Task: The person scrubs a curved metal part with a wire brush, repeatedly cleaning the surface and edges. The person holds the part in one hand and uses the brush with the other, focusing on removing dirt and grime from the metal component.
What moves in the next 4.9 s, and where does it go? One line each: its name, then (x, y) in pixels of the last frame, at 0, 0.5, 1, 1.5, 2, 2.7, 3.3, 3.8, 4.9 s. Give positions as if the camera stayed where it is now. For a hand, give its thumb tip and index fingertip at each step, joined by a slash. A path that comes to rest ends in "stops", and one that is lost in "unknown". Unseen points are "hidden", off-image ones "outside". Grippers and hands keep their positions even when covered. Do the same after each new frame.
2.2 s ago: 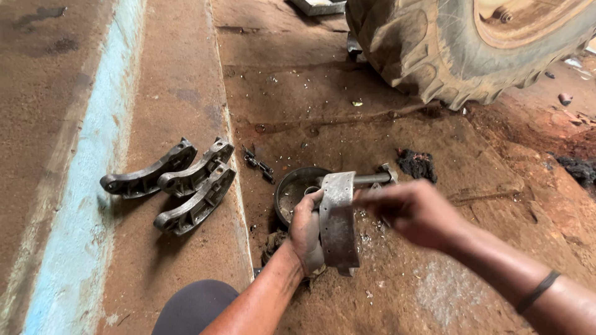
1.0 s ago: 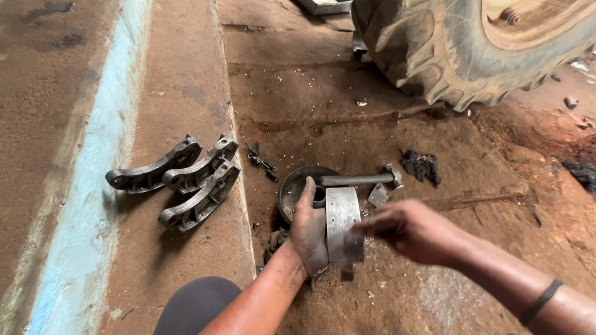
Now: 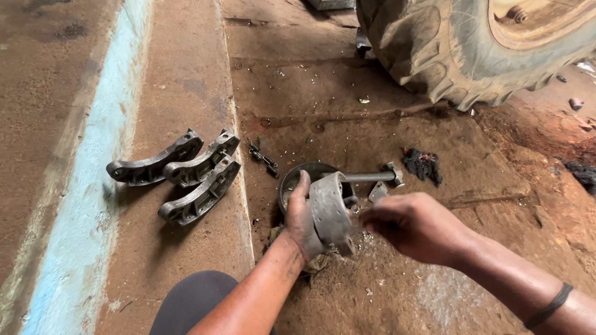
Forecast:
curved metal brake shoe: (331, 211) (324, 194) (322, 195) (342, 211) stops
thin flat metal scraping tool: (367, 219) (372, 220) (355, 225) (366, 219) (356, 221) (358, 226) (361, 220) (356, 225) (386, 182)
left hand: (298, 172)/(342, 179) (305, 175)/(334, 177) (306, 167)/(333, 181) (333, 182)/(358, 194) (342, 188)/(358, 197) (341, 189)/(358, 200) (343, 192)/(362, 204) (342, 193)/(360, 204) (326, 176)/(365, 200)
right hand: (370, 230)/(356, 221) (383, 224)/(375, 216) (371, 232)/(368, 228) (357, 229)/(356, 223) (348, 230)/(348, 224) (350, 228)/(351, 227) (353, 223)/(351, 223) (351, 232)/(344, 229) (383, 189)/(381, 187)

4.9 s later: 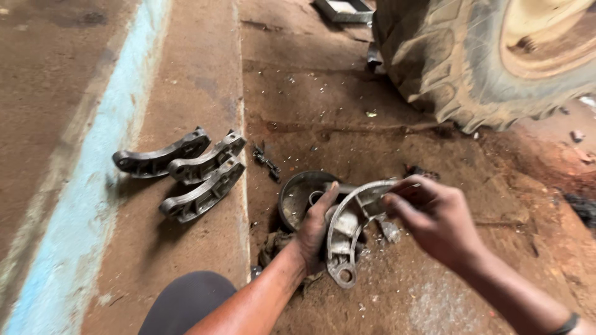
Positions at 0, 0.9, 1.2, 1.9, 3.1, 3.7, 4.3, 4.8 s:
curved metal brake shoe: (347, 221) (354, 231) (353, 231) (348, 222) (354, 232) (353, 230) (350, 229) (360, 232)
thin flat metal scraping tool: (393, 193) (379, 202) (379, 208) (379, 197) (378, 206) (381, 196) (388, 192) (396, 194)
left hand: (334, 181)/(370, 209) (340, 186)/(374, 221) (338, 185)/(374, 220) (330, 180)/(367, 209) (332, 187)/(372, 219) (332, 185)/(375, 218) (352, 197)/(368, 218) (356, 208)/(376, 221)
right hand: (390, 199)/(387, 197) (369, 212)/(366, 210) (371, 213)/(367, 211) (375, 213)/(370, 205) (370, 212)/(366, 206) (375, 203)/(372, 208) (384, 198)/(381, 199) (399, 196)/(396, 201)

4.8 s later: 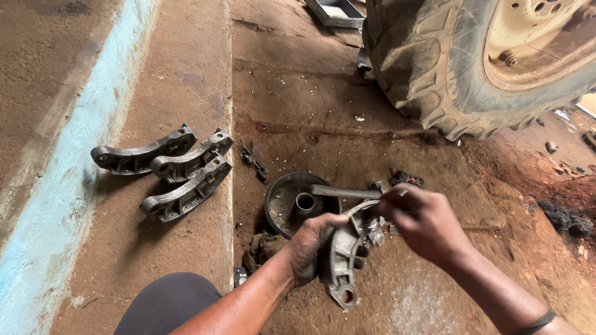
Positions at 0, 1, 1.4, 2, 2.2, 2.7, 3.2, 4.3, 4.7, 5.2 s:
curved metal brake shoe: (346, 242) (335, 225) (333, 231) (333, 230) (332, 233) (320, 222) (328, 230) (323, 212) stops
thin flat metal scraping tool: (384, 205) (378, 207) (397, 206) (371, 211) (372, 212) (350, 218) (338, 232) (311, 253) (310, 250) (325, 244)
left hand: (343, 218)/(364, 231) (329, 198)/(352, 214) (334, 204)/(352, 216) (332, 200)/(349, 218) (334, 203)/(351, 219) (312, 193)/(341, 209) (326, 201)/(348, 210) (306, 192)/(328, 200) (305, 193)/(331, 200) (314, 191)/(332, 196)
right hand: (386, 207)/(383, 212) (387, 202)/(382, 196) (407, 207)/(399, 197) (382, 220)/(371, 212) (385, 219)/(370, 210) (364, 224)/(354, 215) (342, 239)/(334, 232) (326, 275)/(317, 261) (325, 272)/(320, 260) (333, 251)/(329, 249)

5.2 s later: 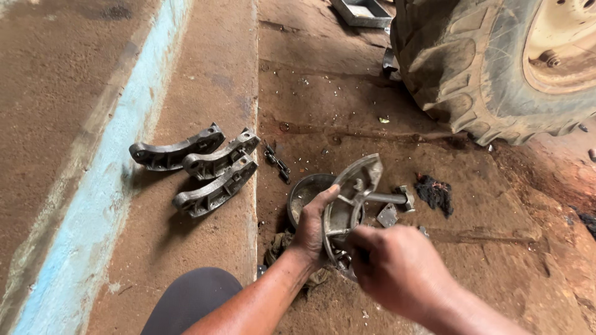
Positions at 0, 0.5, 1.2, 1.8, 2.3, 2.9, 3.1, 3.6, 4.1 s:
curved metal brake shoe: (344, 209) (345, 214) (351, 218) (353, 225) (352, 223) (350, 221) (350, 228) (354, 234) (353, 228)
thin flat metal scraping tool: (346, 242) (361, 229) (357, 227) (356, 233) (365, 230) (358, 227) (355, 232) (370, 241) (366, 235)
left hand: (336, 187)/(353, 193) (337, 188)/(360, 204) (341, 192)/(368, 206) (348, 196)/(372, 214) (345, 195)/(369, 210) (339, 196)/(366, 212) (347, 197)/(370, 216) (353, 203)/(369, 219) (346, 197)/(367, 217)
right hand: (355, 249)/(351, 247) (373, 237)/(365, 227) (371, 236)/(370, 229) (372, 238)/(371, 235) (376, 235)/(375, 230) (371, 236)/(372, 229) (367, 237)/(372, 234) (367, 245)/(371, 236) (364, 243)/(358, 232)

